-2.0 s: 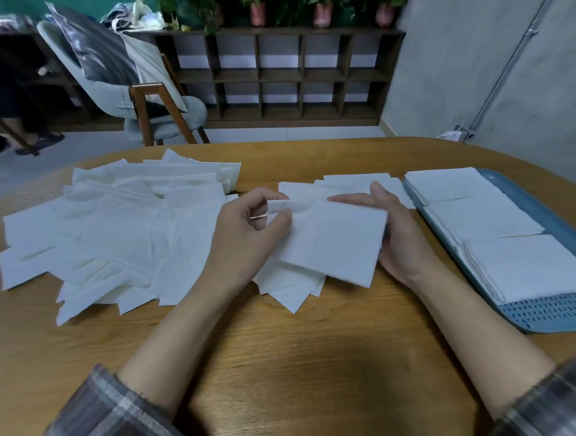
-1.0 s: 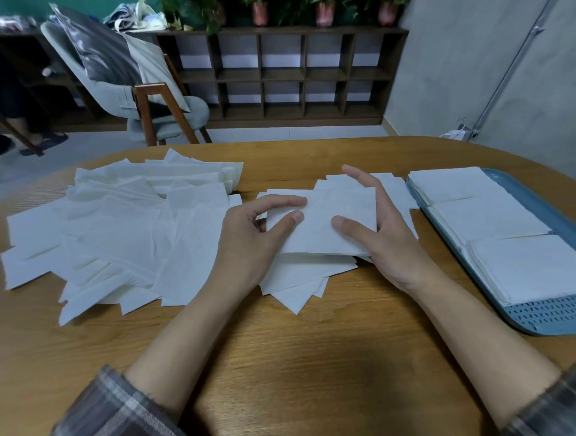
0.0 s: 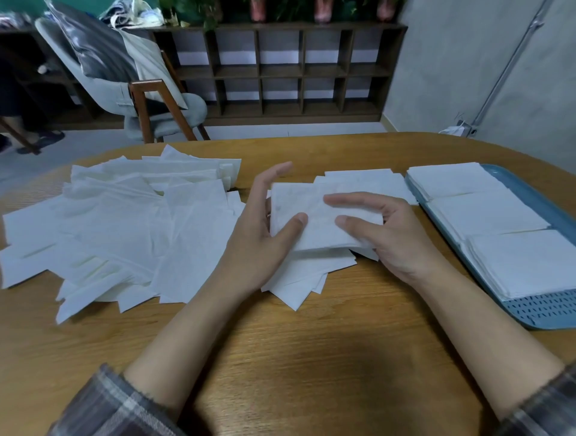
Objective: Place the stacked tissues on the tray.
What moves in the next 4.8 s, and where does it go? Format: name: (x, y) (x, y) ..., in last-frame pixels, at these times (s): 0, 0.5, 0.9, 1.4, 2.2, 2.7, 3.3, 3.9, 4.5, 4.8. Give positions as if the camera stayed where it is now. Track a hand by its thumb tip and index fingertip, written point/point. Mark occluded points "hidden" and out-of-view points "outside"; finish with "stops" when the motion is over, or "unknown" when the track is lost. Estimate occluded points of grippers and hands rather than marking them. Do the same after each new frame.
stack of white tissues: (326, 217) (353, 199) (352, 201) (352, 201) (326, 222) (325, 220) (329, 215) (352, 200) (346, 205) (350, 222)
white tissue: (311, 259) (311, 252) (313, 252) (351, 251) (326, 225) (325, 220) hidden hidden hidden hidden
white tissue: hidden hidden hidden hidden (322, 274) (322, 274) (322, 274) (319, 263) (338, 256) (330, 233)
left hand: (304, 214)/(291, 167) (308, 245)/(303, 241) (316, 262)/(315, 265) (327, 263)/(332, 244) (278, 198)/(284, 187) (294, 209)/(299, 203) (298, 206)/(281, 177) (276, 260)/(307, 230) (328, 258)/(324, 258) (311, 221)/(311, 228)
right hand: (339, 217)/(329, 198) (364, 200)/(359, 180) (364, 201)/(357, 183) (361, 203)/(353, 184) (344, 202)/(333, 200) (334, 211)/(348, 163) (343, 206)/(364, 150) (362, 204)/(356, 182) (358, 208)/(349, 188) (364, 184)/(336, 216)

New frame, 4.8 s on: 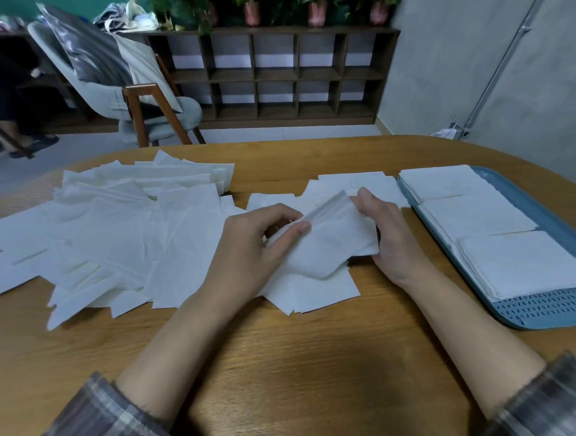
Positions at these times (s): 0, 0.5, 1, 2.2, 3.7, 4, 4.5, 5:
stack of white tissues: (342, 226) (322, 222) (319, 227) (340, 210) (337, 224) (334, 217) (320, 224) (320, 222)
white tissue: (321, 236) (320, 218) (319, 225) hidden hidden hidden hidden hidden
white tissue: (321, 287) (321, 287) (321, 287) (319, 273) (320, 238) (319, 217) (320, 222) hidden
left hand: (303, 225)/(304, 232) (281, 213)/(290, 209) (282, 212)/(293, 207) (272, 257)/(305, 245) (297, 220)/(304, 221) (287, 210)/(278, 179) (289, 216)/(294, 212) (300, 223)/(276, 174)
right hand: (354, 189)/(328, 219) (335, 205)/(333, 185) (328, 213)/(336, 169) (351, 209)/(343, 190) (328, 215)/(325, 220) (347, 201)/(338, 194) (333, 212)/(328, 184) (325, 211)/(349, 158)

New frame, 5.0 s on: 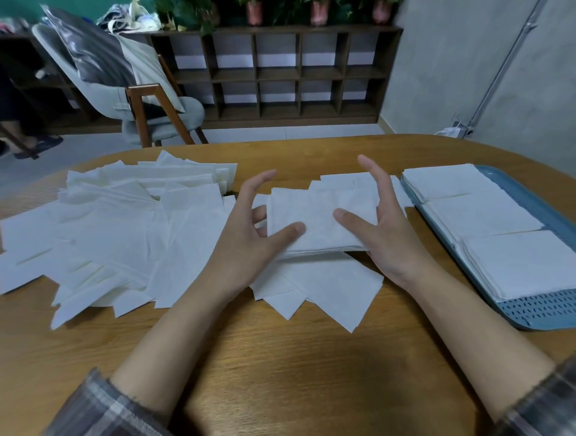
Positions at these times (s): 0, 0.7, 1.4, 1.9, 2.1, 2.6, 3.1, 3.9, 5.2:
stack of white tissues: (322, 221) (337, 210) (330, 208) (336, 208) (322, 225) (321, 225) (323, 224) (337, 209) (320, 222)
white tissue: (337, 285) (337, 282) (341, 246) (321, 219) (318, 219) (321, 223) hidden hidden hidden
white tissue: hidden hidden (338, 288) (338, 288) (338, 288) (338, 288) (338, 288) (335, 284) (318, 220)
left hand: (303, 222)/(278, 173) (325, 301)/(329, 277) (314, 240)/(317, 249) (296, 217)/(290, 195) (290, 213)/(298, 206) (293, 214)/(301, 208) (300, 211)/(283, 175) (325, 303)/(331, 288) (289, 211)/(296, 205)
right hand: (328, 210)/(352, 156) (350, 211)/(341, 194) (358, 185)/(335, 196) (349, 198)/(340, 190) (333, 208)/(331, 180) (333, 211)/(338, 167) (336, 212)/(352, 161) (350, 211)/(341, 192) (336, 208)/(331, 186)

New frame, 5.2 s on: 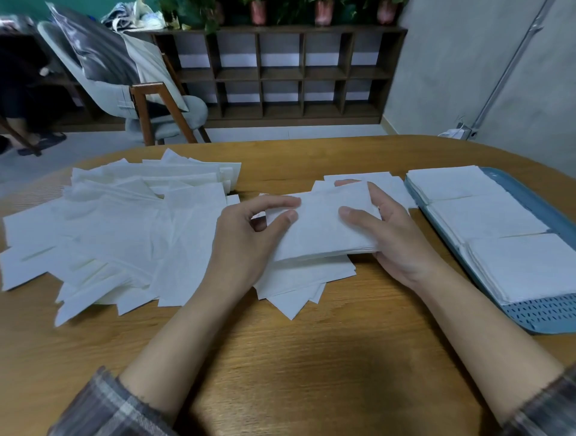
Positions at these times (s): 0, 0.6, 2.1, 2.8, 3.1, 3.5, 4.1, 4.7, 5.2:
stack of white tissues: (324, 223) (334, 215) (347, 205) (321, 224) (321, 223) (321, 224) (329, 220) (321, 221) (352, 200)
white tissue: (322, 221) (334, 214) hidden hidden hidden hidden hidden hidden hidden
white tissue: (306, 272) (306, 272) (331, 247) (318, 230) (321, 223) hidden hidden hidden hidden
left hand: (293, 212)/(301, 206) (290, 200)/(281, 178) (310, 237)/(313, 241) (289, 215)/(299, 204) (290, 212)/(295, 198) (291, 212)/(295, 198) (292, 211)/(278, 191) (298, 215)/(281, 173) (305, 251)/(300, 238)
right hand: (341, 209)/(336, 187) (358, 193)/(370, 150) (358, 203)/(346, 195) (335, 213)/(330, 187) (333, 217)/(338, 169) (333, 209)/(351, 160) (343, 207)/(357, 159) (336, 222)/(327, 201) (365, 201)/(357, 182)

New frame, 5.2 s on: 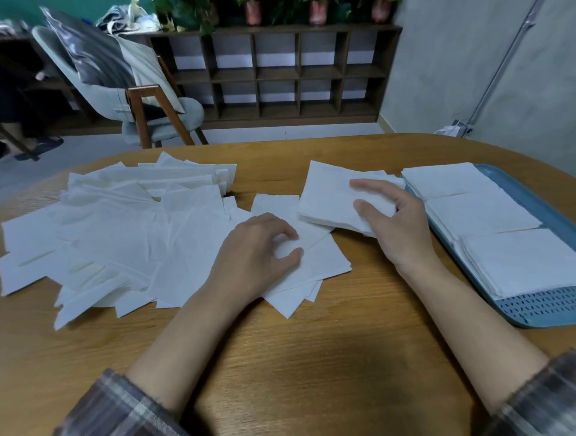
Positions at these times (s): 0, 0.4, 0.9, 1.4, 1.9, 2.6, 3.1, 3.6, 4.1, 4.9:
stack of white tissues: (347, 199) (345, 199) (338, 199) (319, 221) (315, 224) (313, 224) (334, 203) (335, 203) (332, 206) (324, 215)
white tissue: (304, 263) (306, 263) (325, 247) (317, 229) (314, 224) hidden hidden hidden hidden hidden
white tissue: hidden hidden hidden (301, 270) (301, 270) (301, 270) (301, 270) (307, 254) (307, 255) (309, 239)
left hand: (301, 250)/(295, 238) (298, 246)/(299, 247) (293, 230)/(304, 228) (292, 218)/(298, 212) (289, 217)/(292, 207) (303, 218)/(281, 176) (311, 242)/(296, 190) (323, 270)/(319, 268) (314, 268)/(313, 270) (297, 213)/(294, 198)
right hand: (359, 200)/(351, 181) (358, 200)/(349, 182) (354, 206)/(342, 186) (332, 209)/(325, 189) (328, 208)/(340, 157) (326, 210)/(340, 159) (349, 205)/(344, 184) (349, 204)/(342, 186) (346, 208)/(338, 192) (332, 211)/(323, 214)

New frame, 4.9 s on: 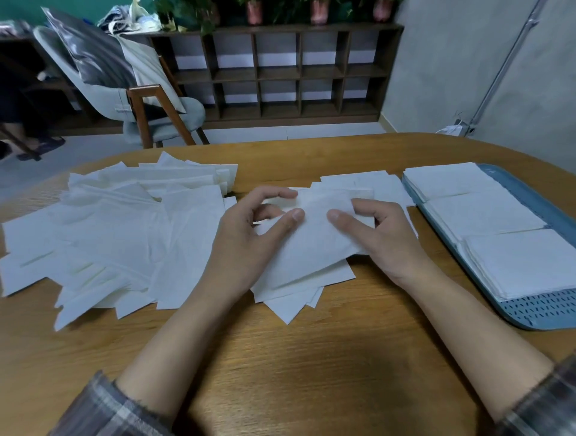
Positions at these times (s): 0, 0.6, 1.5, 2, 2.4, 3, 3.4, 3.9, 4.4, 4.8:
stack of white tissues: (326, 216) (321, 223) (315, 226) (316, 223) (335, 206) (315, 205) (329, 200) (319, 226) stops
white tissue: (311, 240) (321, 223) hidden hidden hidden hidden hidden hidden hidden hidden
white tissue: (311, 279) (311, 279) (311, 279) (311, 279) (310, 268) (326, 249) (321, 224) (316, 223) (315, 224) hidden
left hand: (298, 213)/(295, 199) (296, 214)/(302, 208) (302, 214)/(280, 173) (301, 215)/(283, 168) (334, 283)/(326, 256) (313, 229)/(316, 232) (281, 215)/(293, 209) (297, 215)/(297, 202) (295, 217)/(295, 199) (294, 200)/(284, 172)
right hand: (334, 212)/(325, 214) (330, 215)/(326, 184) (323, 219)/(348, 156) (332, 223)/(320, 200) (347, 207)/(341, 186) (341, 206)/(325, 211) (350, 201)/(342, 187) (332, 217)/(330, 173) (327, 212)/(338, 161) (330, 222)/(348, 160)

